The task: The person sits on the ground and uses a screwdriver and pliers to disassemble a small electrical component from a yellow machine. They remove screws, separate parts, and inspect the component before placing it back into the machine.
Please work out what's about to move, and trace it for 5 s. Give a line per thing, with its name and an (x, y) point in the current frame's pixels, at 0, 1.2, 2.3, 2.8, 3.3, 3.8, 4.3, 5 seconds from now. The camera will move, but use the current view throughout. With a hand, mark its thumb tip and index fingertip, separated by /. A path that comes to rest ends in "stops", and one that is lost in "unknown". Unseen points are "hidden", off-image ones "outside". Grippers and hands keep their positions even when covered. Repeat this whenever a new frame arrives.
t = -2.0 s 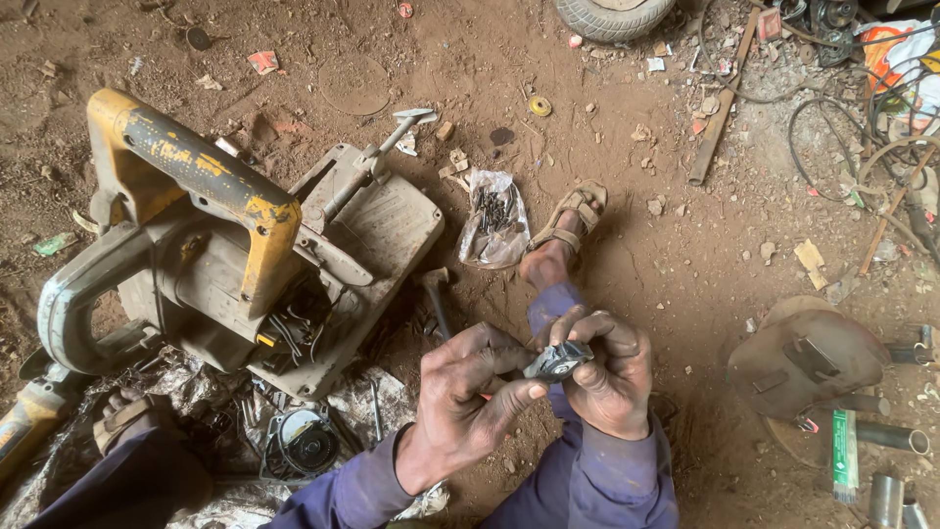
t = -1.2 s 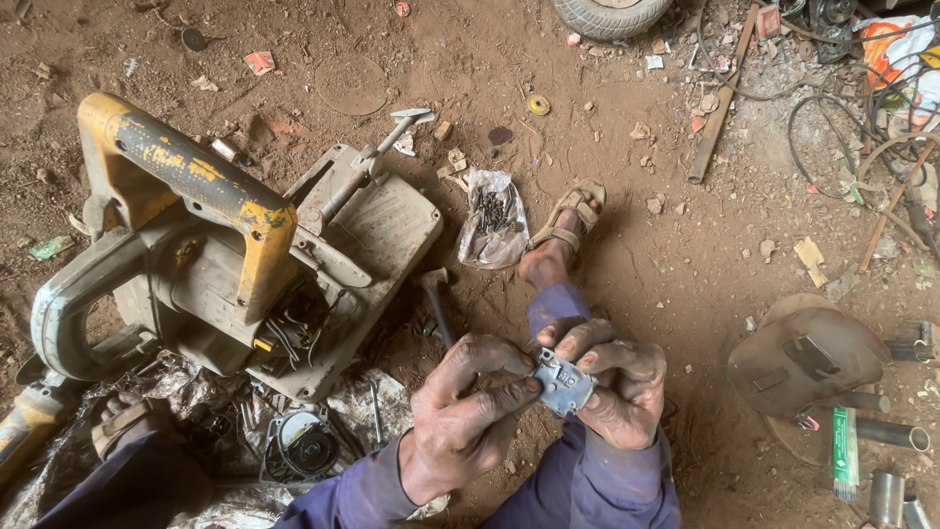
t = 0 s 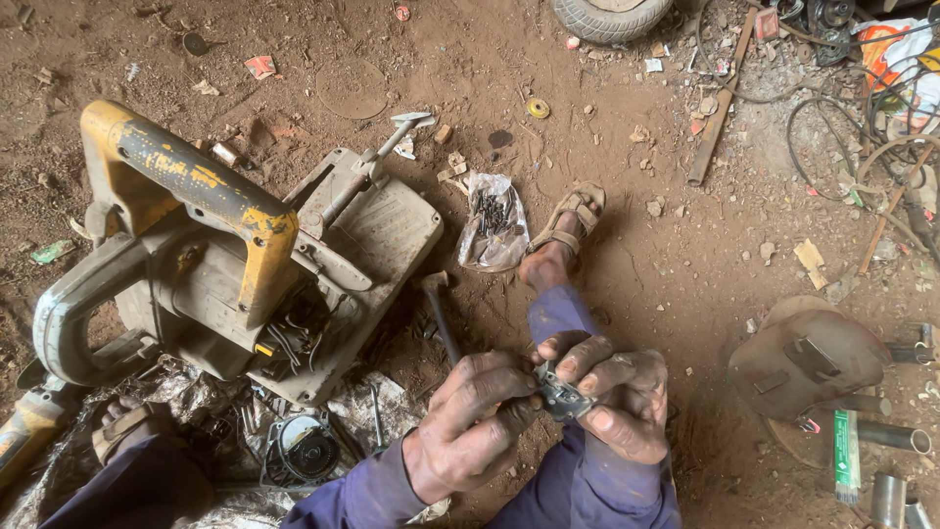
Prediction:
small grey electrical component: (562, 392) (404, 309) hidden hidden hidden hidden (408, 249) (393, 213)
hammer with metal handle: (441, 312) (446, 310) (641, 437) (612, 458) (602, 478) (622, 444) (647, 405) (525, 221)
left hand: (532, 412)/(528, 405) (392, 307)/(398, 300) (560, 493)/(567, 483) (535, 503)/(544, 479) (485, 413)/(490, 413) (471, 432)/(485, 435) (410, 234)/(405, 233) (429, 397)/(438, 386)
right hand: (596, 415)/(587, 394) (504, 251)/(511, 243) (603, 523)/(614, 511) (566, 516)/(561, 506) (550, 504)/(559, 500) (492, 420)/(503, 423) (541, 292)/(551, 296) (498, 297)/(483, 307)

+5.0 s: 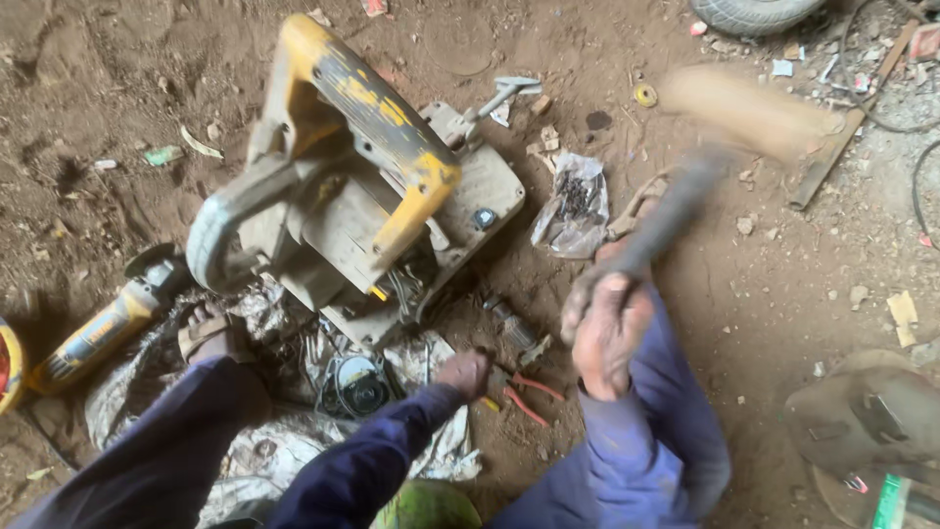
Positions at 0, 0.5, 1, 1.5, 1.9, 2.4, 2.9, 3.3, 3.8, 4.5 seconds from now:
hammer with metal handle: (673, 206) (498, 240) (493, 245) (608, 147) (486, 201) (618, 142) (497, 207) (605, 173) (485, 214) (483, 206)
left hand: (488, 368)/(497, 360) (499, 401)/(505, 398) (501, 406)/(504, 401) (500, 404)/(509, 395) (511, 406)/(513, 397) (498, 398)/(508, 389) (511, 412)/(514, 403) (485, 392)/(493, 386) (490, 408)/(496, 397) (501, 407)/(507, 388)
right hand: (612, 285)/(587, 291) (495, 262)/(499, 290) (495, 247)/(500, 273) (576, 203)/(561, 226) (485, 228)/(505, 240) (589, 189)/(565, 214) (496, 229)/(497, 259) (553, 221)/(522, 224) (484, 238)/(495, 263) (482, 232)/(506, 256)

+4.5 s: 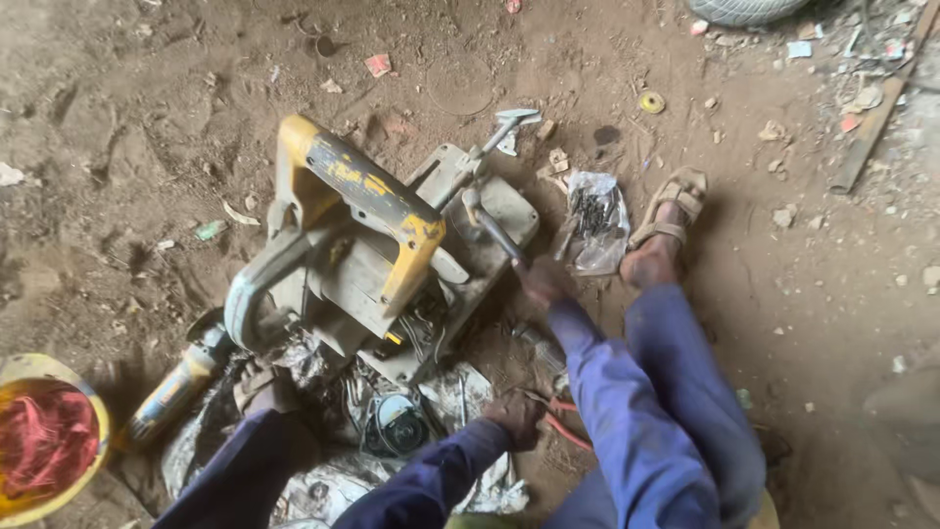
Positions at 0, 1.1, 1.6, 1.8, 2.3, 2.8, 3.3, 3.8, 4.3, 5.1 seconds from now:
small grey electrical component: hidden hidden hidden hidden hidden (697, 444) outside outside outside outside
hammer with metal handle: (498, 235) (548, 282) (546, 298) (548, 296) (553, 310) stops
left hand: (543, 434)/(548, 413) (504, 315)/(497, 307) (464, 225)/(456, 207) (490, 242)/(501, 197) (513, 316)/(546, 282) (628, 403)/(632, 366) outside outside outside outside
right hand: (501, 259)/(530, 280) (556, 283)/(548, 299) (642, 219)/(638, 222) (641, 218)/(641, 216) (512, 302)/(502, 294) (673, 393)/(670, 375) outside outside outside outside

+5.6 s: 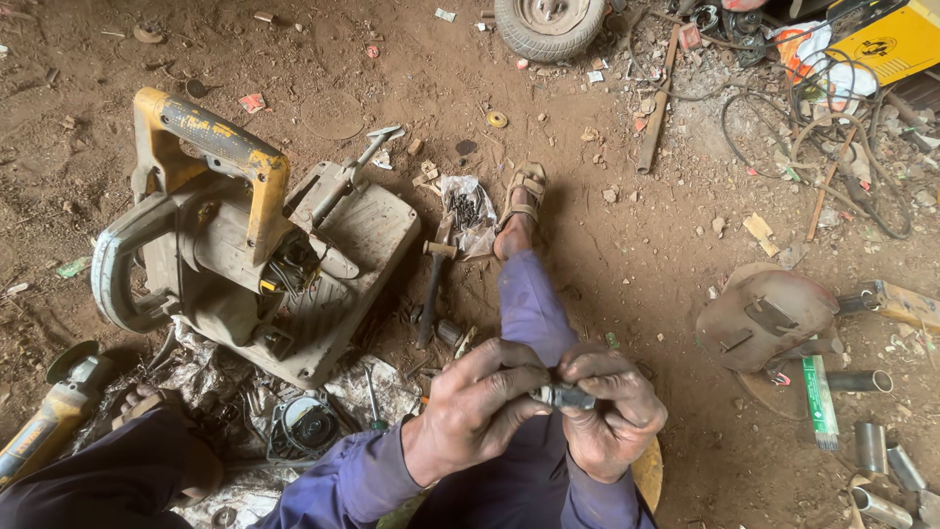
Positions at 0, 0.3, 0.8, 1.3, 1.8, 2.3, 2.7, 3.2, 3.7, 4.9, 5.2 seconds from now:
small grey electrical component: (564, 397) (562, 383) (565, 381) (566, 382) (560, 367) (521, 357) (398, 388) hidden hidden hidden hidden
left hand: (551, 407)/(546, 375) (538, 385)/(543, 365) (537, 387)/(550, 373) (551, 406)/(552, 377) (490, 337)/(497, 331) (506, 330)/(502, 326) (361, 388)/(344, 373) (199, 458)/(219, 410) (258, 506)/(275, 455) (337, 384)/(355, 382) (356, 373)/(367, 379)
right hand: (562, 405)/(582, 384) (565, 404)/(583, 374) (583, 393)/(575, 362) (573, 382)/(554, 359) (568, 364)/(538, 352) (518, 351)/(519, 314) (406, 397)/(402, 386) (391, 464)/(388, 459) (316, 332)/(320, 330) (376, 372)/(369, 352) (387, 370)/(379, 350)

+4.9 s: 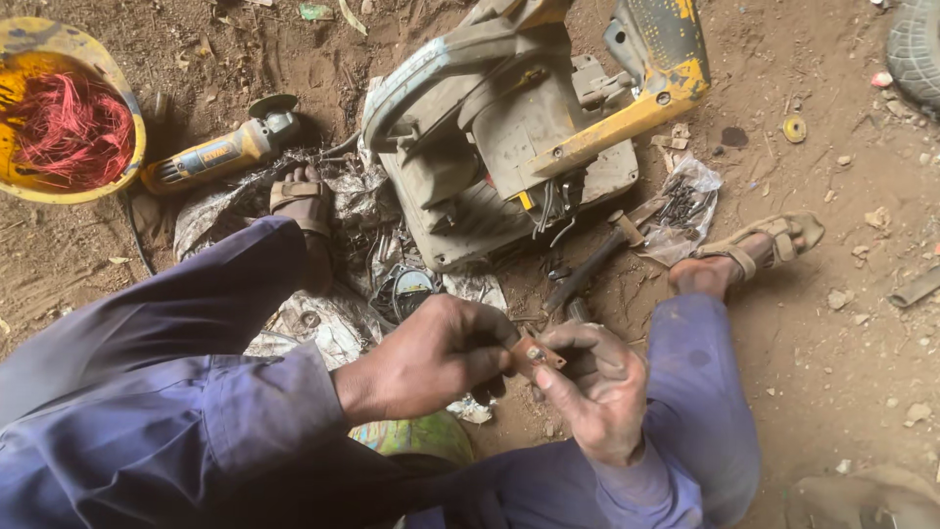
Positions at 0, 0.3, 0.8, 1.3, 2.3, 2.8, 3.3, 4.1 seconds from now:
small brown plate with metal terminal: (536, 354) (553, 361) (556, 364) (561, 359) (551, 380) (561, 360) (561, 362) (513, 326)
left hand: (507, 360)/(522, 369) (532, 366)/(535, 376) (542, 370)/(543, 374) (537, 373)/(521, 371) (514, 390)/(527, 376) (543, 365)/(546, 374) (540, 370)/(539, 373) (500, 336)/(491, 327)
right hand: (543, 368)/(547, 341) (558, 379)/(561, 350) (561, 381)/(562, 356) (556, 375)/(562, 357) (542, 380)/(564, 378) (565, 381)/(566, 360) (569, 383)/(568, 368) (520, 329)/(525, 314)

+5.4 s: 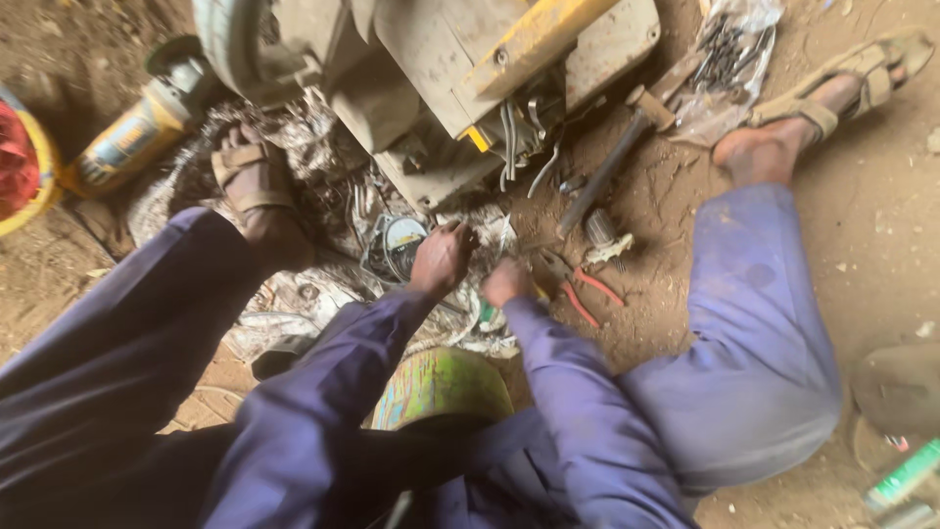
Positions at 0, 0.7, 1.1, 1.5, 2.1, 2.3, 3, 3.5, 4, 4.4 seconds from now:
hammer with metal handle: (614, 159) (614, 159) (616, 159) (641, 157) (605, 316) (570, 307) (533, 312) (565, 281) (598, 266) (551, 268)
green-handled screwdriver: (489, 306) (484, 252) (446, 242) (457, 250) (474, 249) (476, 255) (483, 267) (459, 212) (506, 245) (497, 185)
left hand: (476, 237)/(471, 236) (494, 256)/(502, 250) (455, 249)/(464, 236) (474, 244)/(474, 245) (492, 242)/(491, 247) (488, 242)/(486, 257) (491, 247)/(483, 262) (478, 215)/(484, 198) (496, 231)/(482, 241) (500, 214)/(497, 211)
right hand: (483, 273)/(494, 275) (585, 186)/(587, 193) (587, 171)/(603, 168) (622, 176)/(614, 184) (590, 305)/(609, 287) (560, 302)/(565, 302) (524, 306)/(532, 287) (549, 281)/(563, 278) (572, 269)/(584, 281) (529, 256)/(531, 267)

